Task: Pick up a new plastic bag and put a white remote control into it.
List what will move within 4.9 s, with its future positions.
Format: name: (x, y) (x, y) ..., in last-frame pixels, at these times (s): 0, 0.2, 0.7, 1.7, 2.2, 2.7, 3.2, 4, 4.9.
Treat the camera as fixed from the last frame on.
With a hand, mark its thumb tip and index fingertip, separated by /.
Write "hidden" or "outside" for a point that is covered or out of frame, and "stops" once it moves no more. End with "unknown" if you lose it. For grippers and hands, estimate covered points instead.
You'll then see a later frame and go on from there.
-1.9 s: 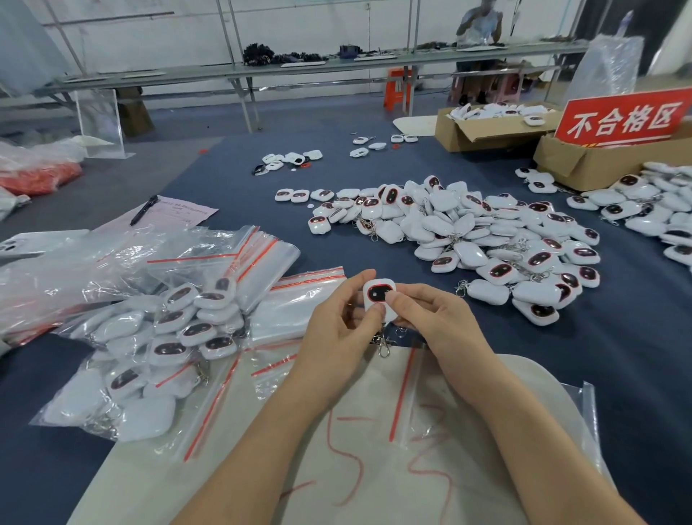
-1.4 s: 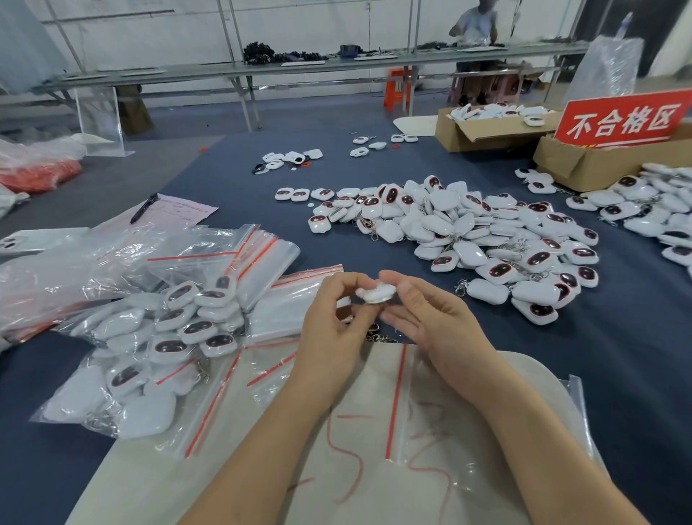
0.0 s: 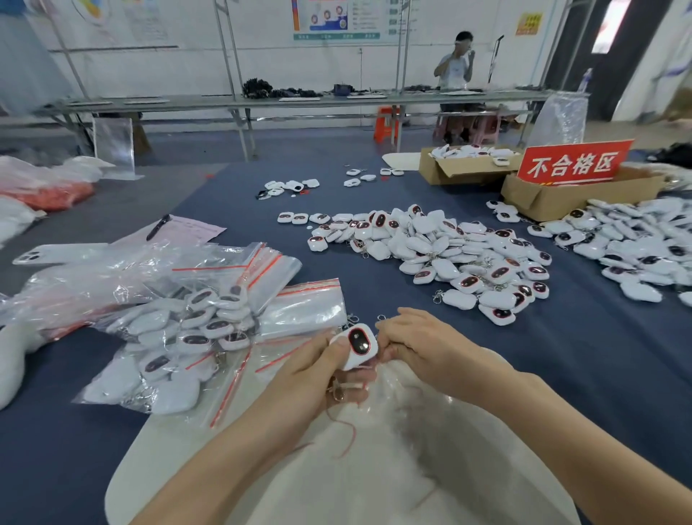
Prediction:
clear zip bag with red stripe: (438, 422) (444, 415) (431, 412) (423, 401) stops
white keychain remote: (356, 344) (362, 363) (400, 415) (408, 414) stops
white keychain remote: hidden hidden hidden hidden (421, 267) (382, 301) stops
left hand: (344, 337)/(365, 343) (358, 354)/(372, 369) (352, 406)/(377, 401) (385, 387)/(380, 410) (426, 276)/(421, 265) (385, 298)/(403, 277) (378, 297)/(390, 297) (388, 308)/(399, 295) (372, 311)/(386, 301)
right hand: (385, 344)/(380, 361) (392, 343)/(374, 354) (370, 363)/(362, 372) (405, 335)/(390, 320) (469, 272)/(469, 258) (398, 294)/(387, 290) (389, 302)/(384, 295) (388, 300)/(387, 302) (400, 294)/(383, 289)

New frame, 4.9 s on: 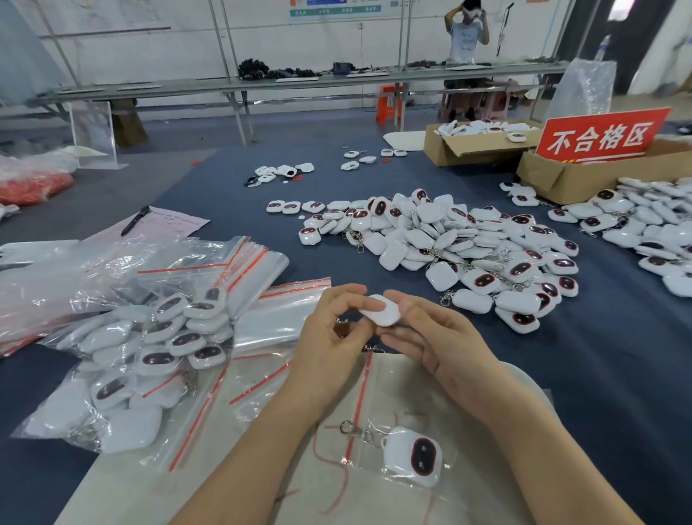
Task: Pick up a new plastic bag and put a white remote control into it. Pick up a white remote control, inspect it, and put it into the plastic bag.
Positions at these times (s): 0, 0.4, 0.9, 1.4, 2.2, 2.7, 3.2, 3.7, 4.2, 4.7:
clear zip bag with red stripe: (430, 422) (430, 422) (430, 422) (431, 424) (425, 428) (421, 422) (417, 422) (417, 428) stops
white keychain remote: (381, 311) (378, 306) (362, 317) (339, 299) (305, 331) (379, 405) (421, 412) stops
white keychain remote: (393, 255) (393, 255) (393, 255) (393, 255) (393, 255) (393, 255) (393, 255) (396, 274) (400, 297) (393, 295)
left hand: (369, 320)/(385, 310) (378, 317)/(381, 296) (366, 303)/(387, 302) (326, 287)/(343, 281) (319, 348)/(325, 311) (359, 390)/(356, 397) (353, 337)/(365, 373) (412, 268)/(401, 252) (398, 291)/(407, 276) (388, 297)/(395, 280)
right hand: (402, 300)/(381, 293) (381, 317)/(384, 287) (366, 331)/(367, 307) (395, 366)/(352, 381) (373, 372)/(364, 388) (372, 362)/(361, 371) (381, 346)/(360, 346) (454, 287)/(451, 275) (432, 280)/(436, 263) (403, 301)/(403, 299)

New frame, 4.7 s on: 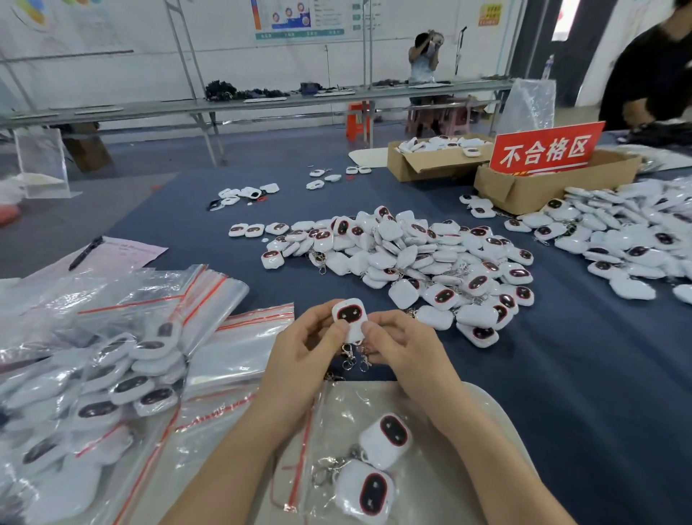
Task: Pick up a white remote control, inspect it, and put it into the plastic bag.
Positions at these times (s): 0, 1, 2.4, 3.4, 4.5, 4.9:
clear zip bag with red stripe: (384, 455) (384, 455) (384, 455) (383, 445) (366, 440) (366, 440)
white keychain remote: (350, 319) (354, 327) (338, 331) (286, 415) (360, 400) (360, 400)
left hand: (345, 322)/(351, 304) (348, 325)/(360, 310) (350, 336)/(343, 328) (268, 409)/(289, 396) (283, 315)/(309, 309) (375, 279)/(376, 256)
right hand: (362, 325)/(362, 322) (360, 325)/(358, 318) (372, 314)/(353, 313) (322, 392)/(313, 414) (403, 290)/(393, 279) (410, 300)/(398, 290)

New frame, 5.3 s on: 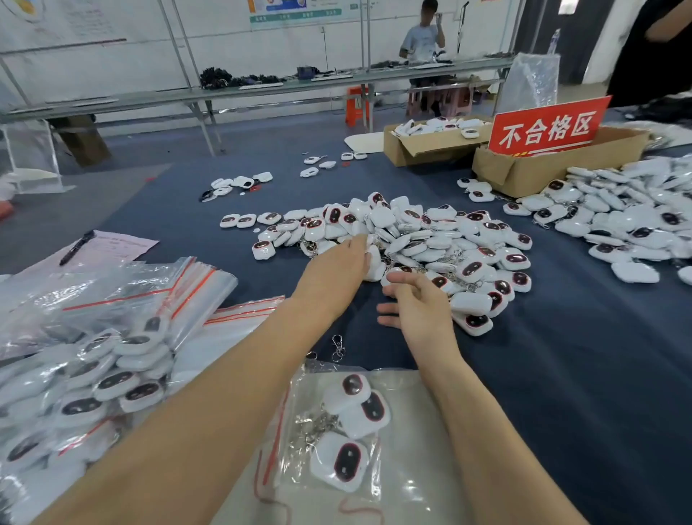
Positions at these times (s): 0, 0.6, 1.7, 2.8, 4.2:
white keychain remote: (373, 263) (343, 297) (337, 302) (335, 299) (248, 399)
left hand: (366, 250)/(360, 240) (319, 289)/(329, 279) (327, 301)/(339, 294) (333, 307)/(335, 288) (234, 386)/(253, 386)
right hand: (398, 288)/(387, 278) (353, 288)/(339, 280) (341, 296)/(328, 287) (342, 294)/(330, 283) (302, 370)/(287, 394)

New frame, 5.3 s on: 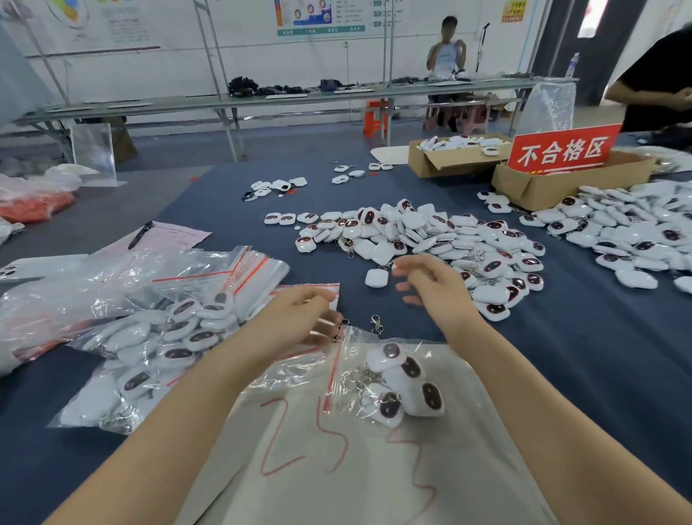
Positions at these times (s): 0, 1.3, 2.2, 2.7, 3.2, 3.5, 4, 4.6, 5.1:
white keychain remote: (376, 278) (376, 279) (375, 277) (381, 280) (378, 281) (378, 280) (379, 275) (376, 275) (354, 269)
left hand: (322, 303)/(337, 301) (366, 262)/(375, 284) (372, 274)/(378, 275) (379, 279)/(389, 268) (379, 289)/(386, 273) (378, 288)/(386, 271) (372, 277)/(374, 267) (368, 283)/(370, 267) (366, 269)/(367, 266)
right hand: (412, 276)/(393, 266) (384, 270)/(378, 269) (383, 275)/(380, 272) (386, 276)/(386, 278) (384, 279)/(384, 280) (385, 280)/(384, 281) (385, 277)/(384, 281) (384, 283)/(378, 266) (373, 286)/(368, 279)

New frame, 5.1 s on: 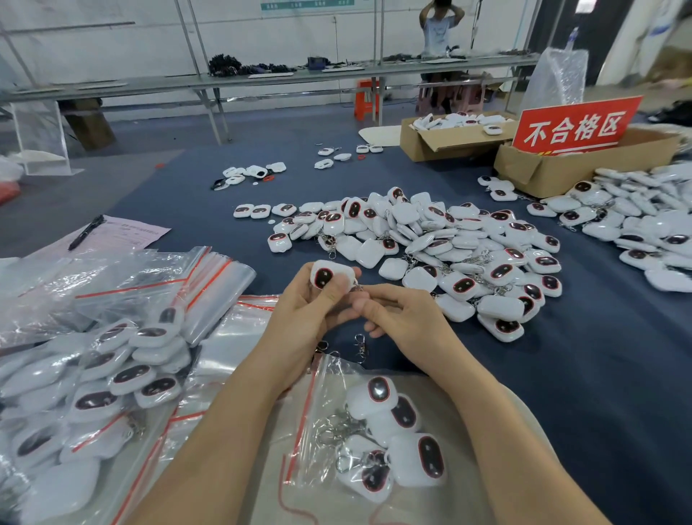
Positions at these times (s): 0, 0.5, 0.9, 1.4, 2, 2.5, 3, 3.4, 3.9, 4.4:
clear zip bag with red stripe: (381, 431) (381, 431) (393, 435) (403, 439) (407, 426) (385, 426) stops
white keychain remote: (332, 277) (338, 276) (258, 272) (338, 409) (410, 404) stops
white keychain remote: (370, 253) (370, 253) (370, 253) (370, 253) (370, 253) (370, 253) (383, 258) (359, 292) (359, 299) (365, 296)
left hand: (346, 279)/(348, 274) (350, 280)/(350, 271) (270, 283)/(267, 261) (315, 410)/(314, 414) (274, 438)/(348, 391) (344, 290)/(351, 275) (375, 254)/(377, 274) (350, 292)/(355, 274) (351, 294)/(361, 280) (361, 303)/(364, 274)
right hand: (355, 299)/(349, 290) (365, 285)/(350, 290) (323, 353)/(284, 365) (327, 358)/(310, 388) (368, 317)/(335, 322) (422, 278)/(408, 273) (422, 276)/(414, 264) (369, 290)/(365, 290) (368, 294)/(360, 285) (373, 288)/(369, 286)

